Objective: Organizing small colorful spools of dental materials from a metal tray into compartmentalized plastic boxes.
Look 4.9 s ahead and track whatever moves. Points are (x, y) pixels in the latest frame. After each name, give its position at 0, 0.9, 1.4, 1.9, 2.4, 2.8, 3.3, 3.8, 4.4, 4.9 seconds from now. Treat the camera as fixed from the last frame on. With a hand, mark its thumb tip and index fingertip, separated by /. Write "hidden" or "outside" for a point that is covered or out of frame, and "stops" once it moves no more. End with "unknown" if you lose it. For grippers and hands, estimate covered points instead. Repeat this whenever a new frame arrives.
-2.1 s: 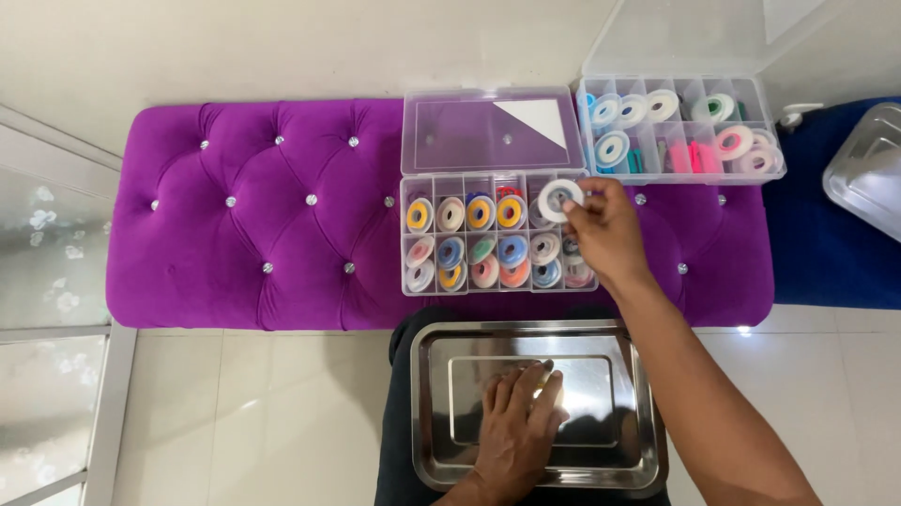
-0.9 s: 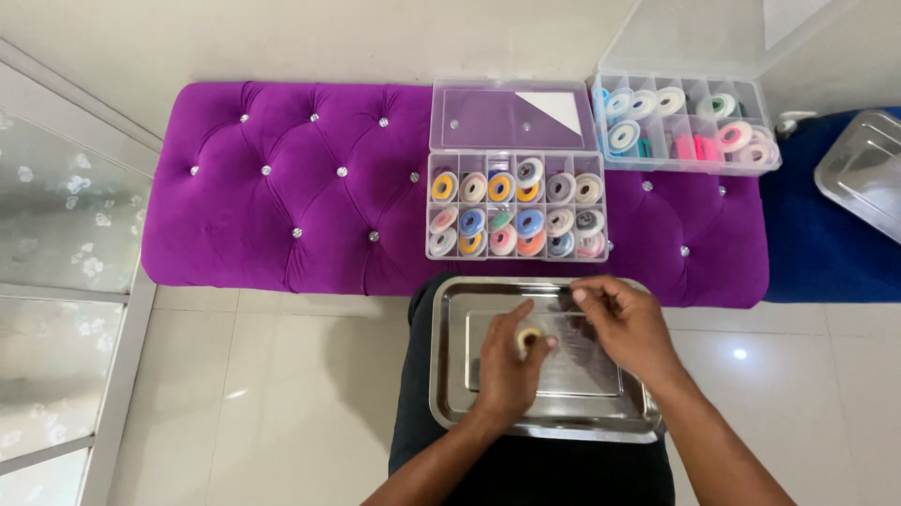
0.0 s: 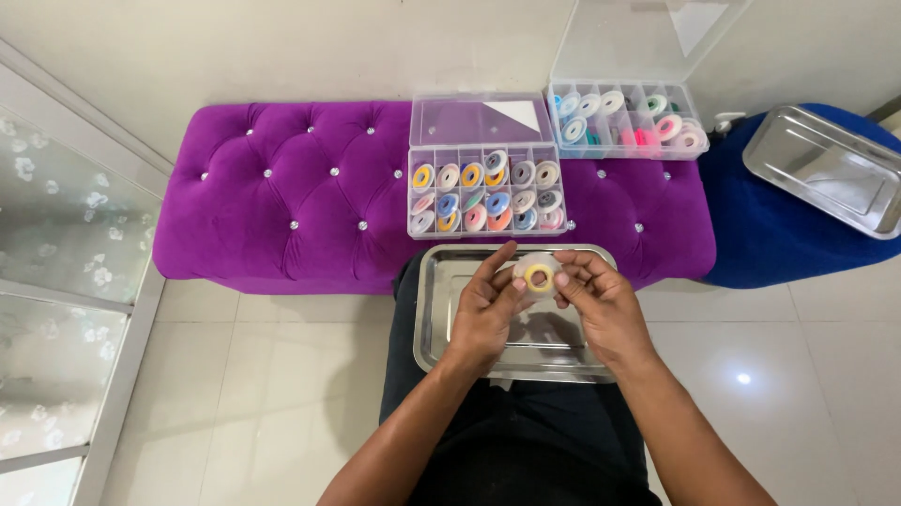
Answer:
pale yellow spool: (538, 275) (486, 162) stops
steel tray: (518, 313) (518, 313) (518, 313) (518, 313) (540, 311) (686, 219) (666, 220) (658, 210) stops
left hand: (523, 281)/(516, 245) (514, 278)/(498, 241) (514, 278)/(499, 243) (496, 270)/(476, 237) (454, 309)/(434, 280) (598, 223)/(589, 184) (622, 227)/(609, 201) (484, 219)/(478, 204) (472, 203)/(470, 185) (483, 222)/(481, 199)
right hand: (561, 275)/(556, 259) (492, 164)/(497, 152) (488, 165)/(490, 155) (568, 232)/(577, 221) (624, 307)/(640, 281) (764, 224)/(786, 207) (726, 225)/(743, 213) (522, 195)/(521, 189) (495, 198)/(503, 197) (507, 201)/(509, 191)

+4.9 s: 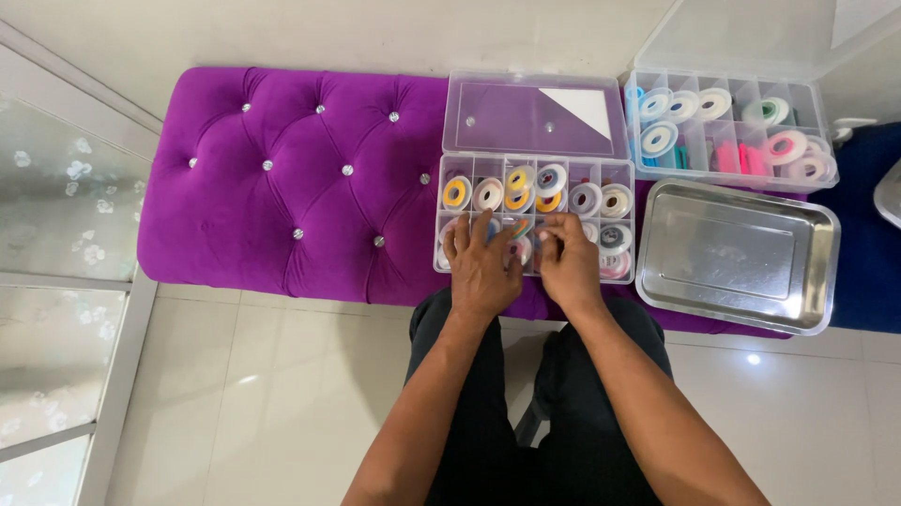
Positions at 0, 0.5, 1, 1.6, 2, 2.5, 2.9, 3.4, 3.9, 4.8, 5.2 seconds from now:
mint green spool: (520, 228) (517, 230) (516, 234) (514, 232) (516, 228) (520, 227) (558, 211) (582, 180) (585, 177) (586, 175) (588, 157)
left hand: (512, 259)/(512, 229) (510, 249)/(514, 233) (514, 253)/(513, 241) (513, 254)/(514, 238) (514, 250)/(511, 234) (504, 237)/(506, 221) (509, 238)/(505, 220) (513, 239)/(507, 221) (514, 238)/(508, 223) (506, 233)/(502, 220) (487, 230)/(488, 215)
right hand: (545, 233)/(549, 220) (539, 263)/(531, 238) (529, 260)/(527, 246) (529, 266)/(525, 246) (603, 222)/(603, 217) (558, 237)/(566, 212) (564, 221)/(572, 203) (581, 186)/(594, 171) (577, 196)/(593, 174) (580, 201)/(583, 175) (608, 195)/(605, 180)

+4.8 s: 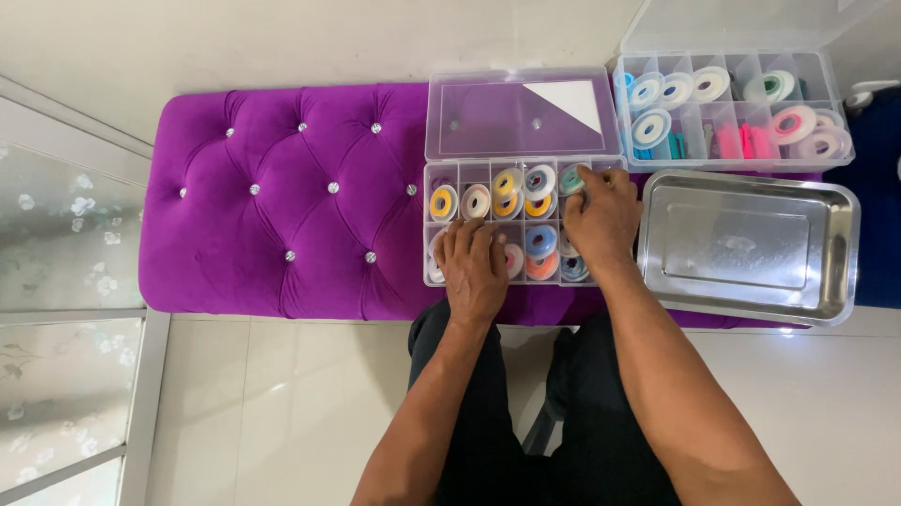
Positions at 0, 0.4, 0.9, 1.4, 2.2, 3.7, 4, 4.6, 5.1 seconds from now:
clear compartment box of multicolored spools: (527, 221) (527, 221) (527, 221) (530, 226) (528, 227) (525, 213) (520, 173) (514, 161) (491, 152)
left hand: (500, 239)/(494, 226) (480, 238)/(479, 222) (515, 268)/(506, 259) (524, 273)/(514, 257) (431, 158)/(427, 140) (484, 227)/(436, 180) (480, 177)/(448, 141) (504, 173)/(453, 127) (493, 222)/(480, 152)
right hand: (577, 197)/(579, 169) (606, 190)/(602, 174) (594, 194)/(599, 186) (573, 189)/(590, 173) (608, 121)/(619, 101) (580, 210)/(599, 171) (569, 167)/(574, 138) (537, 161)/(558, 121) (662, 198)/(679, 175)

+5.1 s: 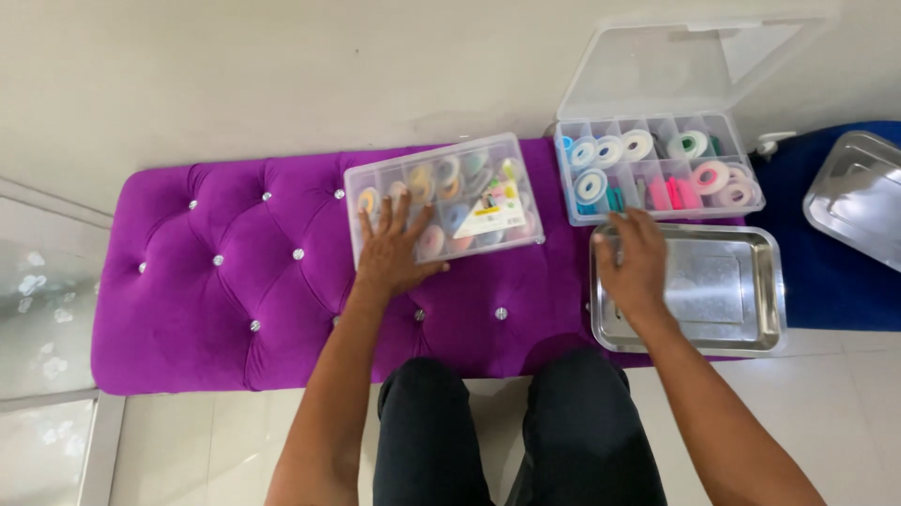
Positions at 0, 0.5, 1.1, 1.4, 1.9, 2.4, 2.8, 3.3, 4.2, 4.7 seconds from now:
clear compartment box of multicolored spools: (442, 202) (431, 203) (400, 191) stops
clear compartment box with white spools and pink and teal pieces: (657, 167) (657, 167) (652, 164) (647, 162) (645, 164) (607, 180) (555, 218) (509, 255) (451, 259) (438, 177)
left hand: (446, 270)/(428, 205) (500, 204)/(467, 151) (625, 110)/(598, 117) (616, 203)/(593, 176) (599, 185)/(545, 172) (516, 216)/(489, 179) (438, 286)/(428, 253) (412, 328)/(358, 299) (357, 305)/(364, 290) (361, 210)/(343, 205)
right hand: (599, 238)/(612, 217) (776, 154)/(804, 131) (732, 113)/(715, 100) (698, 179)/(713, 153) (719, 161)/(729, 172) (748, 215)/(719, 201) (683, 267)/(673, 229) (556, 314)/(569, 273) (549, 287)/(539, 278) (516, 198)/(516, 195)

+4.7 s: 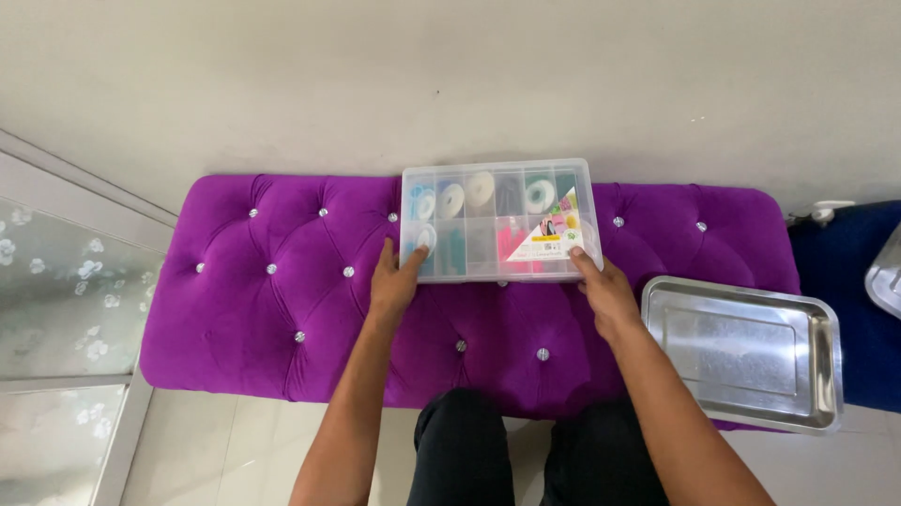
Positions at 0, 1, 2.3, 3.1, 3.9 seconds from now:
steel tray: (742, 353) (728, 335) (714, 327) (709, 324) (710, 291)
steel tray: (887, 275) (887, 275) (808, 317) (708, 317) (710, 286)
left hand: (419, 246)/(399, 238) (538, 288)/(535, 281) (641, 311)/(617, 290) (618, 330)/(603, 291) (545, 297)/(539, 291)
right hand: (578, 252)/(575, 246) (829, 358)/(833, 359) (789, 368)/(787, 370) (785, 366)/(800, 381) (741, 297)/(750, 287)

